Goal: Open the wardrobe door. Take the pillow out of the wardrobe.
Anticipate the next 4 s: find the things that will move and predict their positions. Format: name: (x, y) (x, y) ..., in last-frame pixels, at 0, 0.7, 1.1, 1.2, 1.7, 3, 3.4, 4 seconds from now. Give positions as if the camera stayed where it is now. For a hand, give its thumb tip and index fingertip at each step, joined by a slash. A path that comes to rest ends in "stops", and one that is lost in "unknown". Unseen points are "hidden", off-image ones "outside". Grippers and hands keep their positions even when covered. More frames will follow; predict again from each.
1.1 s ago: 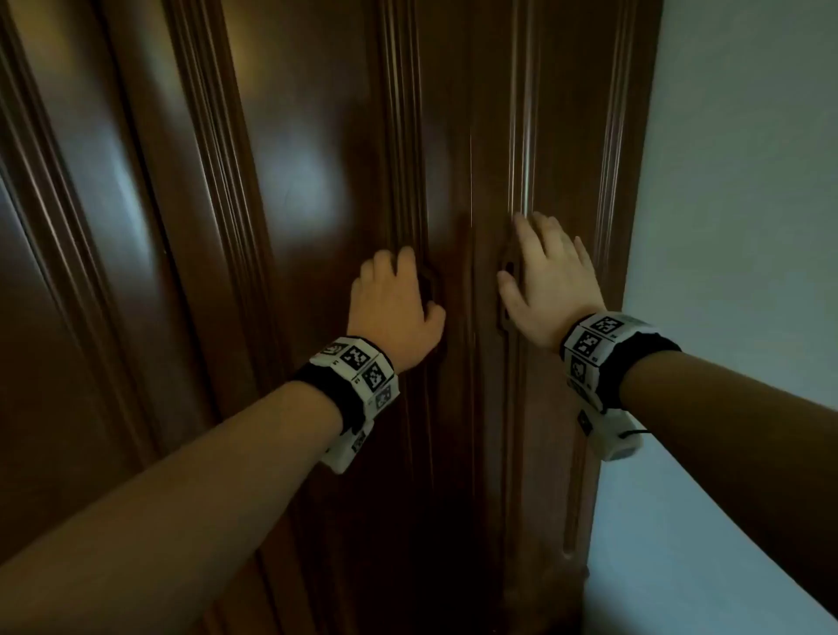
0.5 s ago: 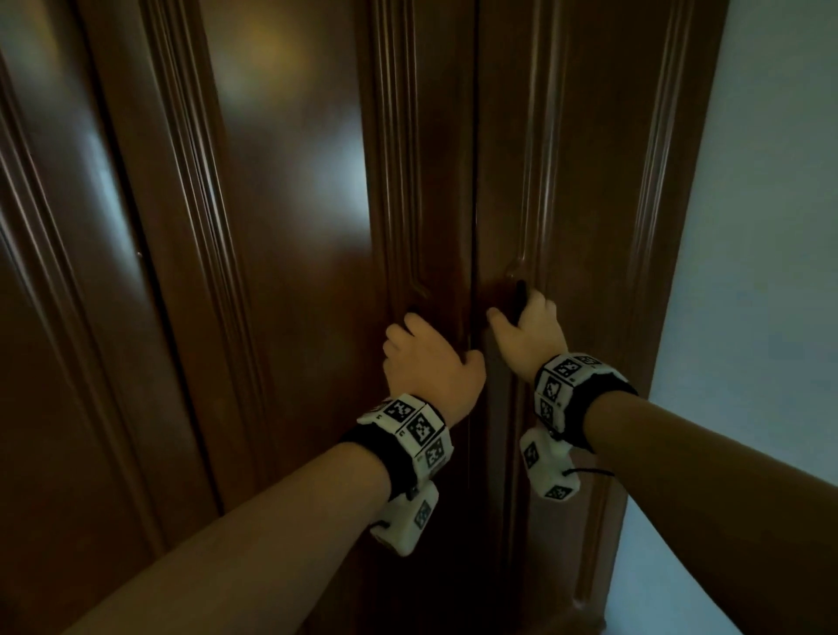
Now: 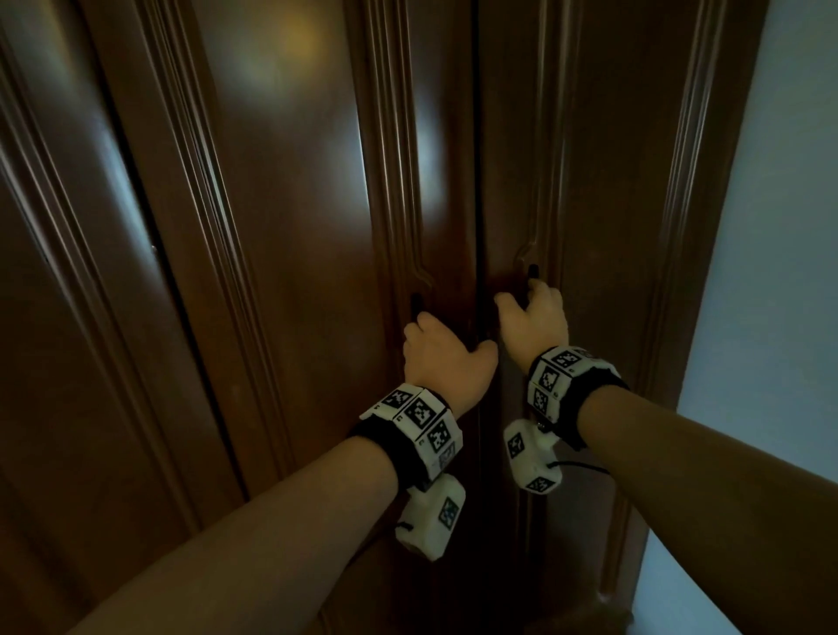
dark wooden wardrobe door: (327, 301) (321, 306) (317, 323) (312, 337) (216, 339) (81, 322) (81, 322) hidden
dark wooden wardrobe door: (589, 281) (610, 294) (681, 285) (704, 292) (734, 293) (739, 248) stops
blue plaid pillow: hidden hidden (487, 292) (487, 292) (487, 292) (487, 292) (487, 292) (462, 224)
left hand: (488, 338)/(432, 319) (504, 364)/(415, 345) (441, 432)/(359, 400) (400, 462)/(320, 417) (203, 615)/(77, 559) (399, 426)/(352, 383) (430, 344)/(398, 313) (431, 292)/(409, 252)
right hand: (504, 290)/(529, 278) (534, 306)/(572, 308) (628, 343)/(711, 340) (678, 360)/(744, 351) outside (543, 358)/(576, 311) (482, 320)/(499, 272) (486, 270)/(486, 258)

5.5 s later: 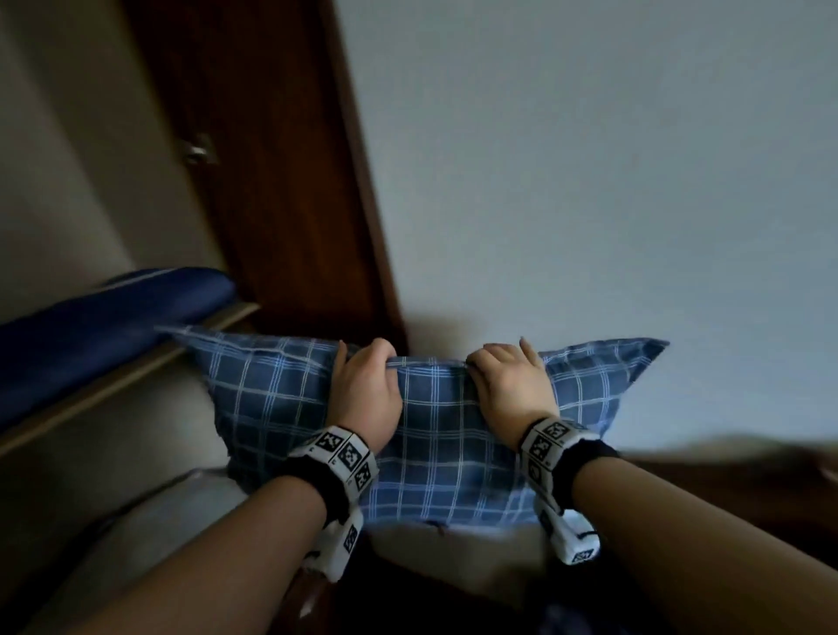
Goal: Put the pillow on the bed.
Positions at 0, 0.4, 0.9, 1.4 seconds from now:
blue plaid pillow: (426, 426) outside hidden outside
left hand: (383, 365)/(394, 360) (762, 526)/(786, 531) outside outside
right hand: (473, 368)/(469, 371) outside unknown

